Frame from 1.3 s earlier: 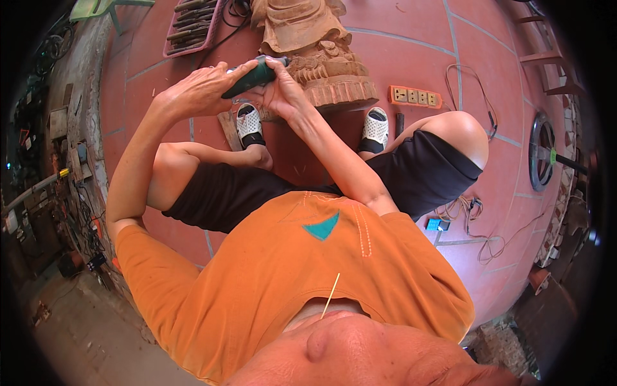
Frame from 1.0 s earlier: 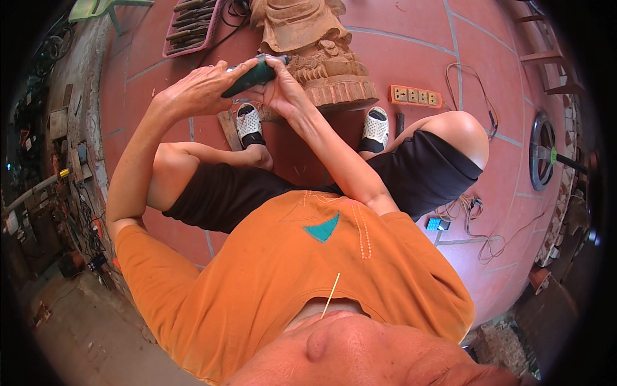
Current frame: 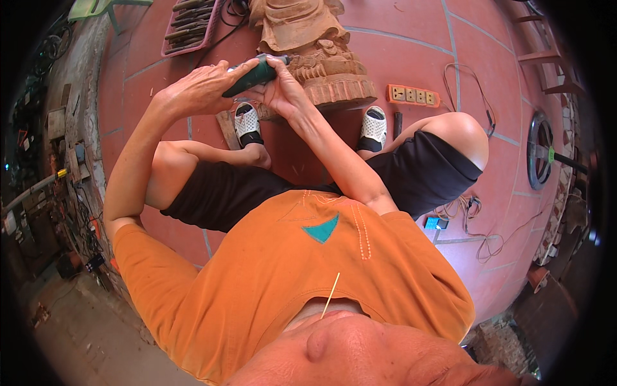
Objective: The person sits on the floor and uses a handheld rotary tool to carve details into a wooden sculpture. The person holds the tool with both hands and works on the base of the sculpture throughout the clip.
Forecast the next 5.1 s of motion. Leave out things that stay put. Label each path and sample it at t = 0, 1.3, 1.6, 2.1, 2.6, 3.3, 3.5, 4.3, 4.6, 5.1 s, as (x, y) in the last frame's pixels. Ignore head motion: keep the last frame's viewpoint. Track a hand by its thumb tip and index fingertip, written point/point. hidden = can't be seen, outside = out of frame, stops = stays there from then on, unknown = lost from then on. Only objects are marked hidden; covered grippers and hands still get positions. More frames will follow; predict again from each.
dark green rotary tool: (257, 74) (257, 78) (257, 78) (255, 80) (252, 82) (250, 85) (250, 85) (258, 78) (264, 76) (267, 74)
left hand: (226, 99)/(258, 57) (224, 100)/(259, 60) (224, 101)/(258, 61) (219, 103)/(257, 63) (219, 105)/(254, 66) (215, 105)/(252, 67) (215, 107)/(251, 67) (229, 104)/(260, 61) (237, 101)/(265, 59) (243, 97)/(267, 59)
right hand: (268, 58)/(254, 62) (270, 60)/(258, 63) (269, 61)/(258, 65) (269, 63)/(257, 66) (266, 65)/(255, 69) (264, 68)/(251, 71) (263, 68)/(250, 71) (270, 61)/(255, 64) (276, 58)/(260, 62) (286, 52)/(265, 57)

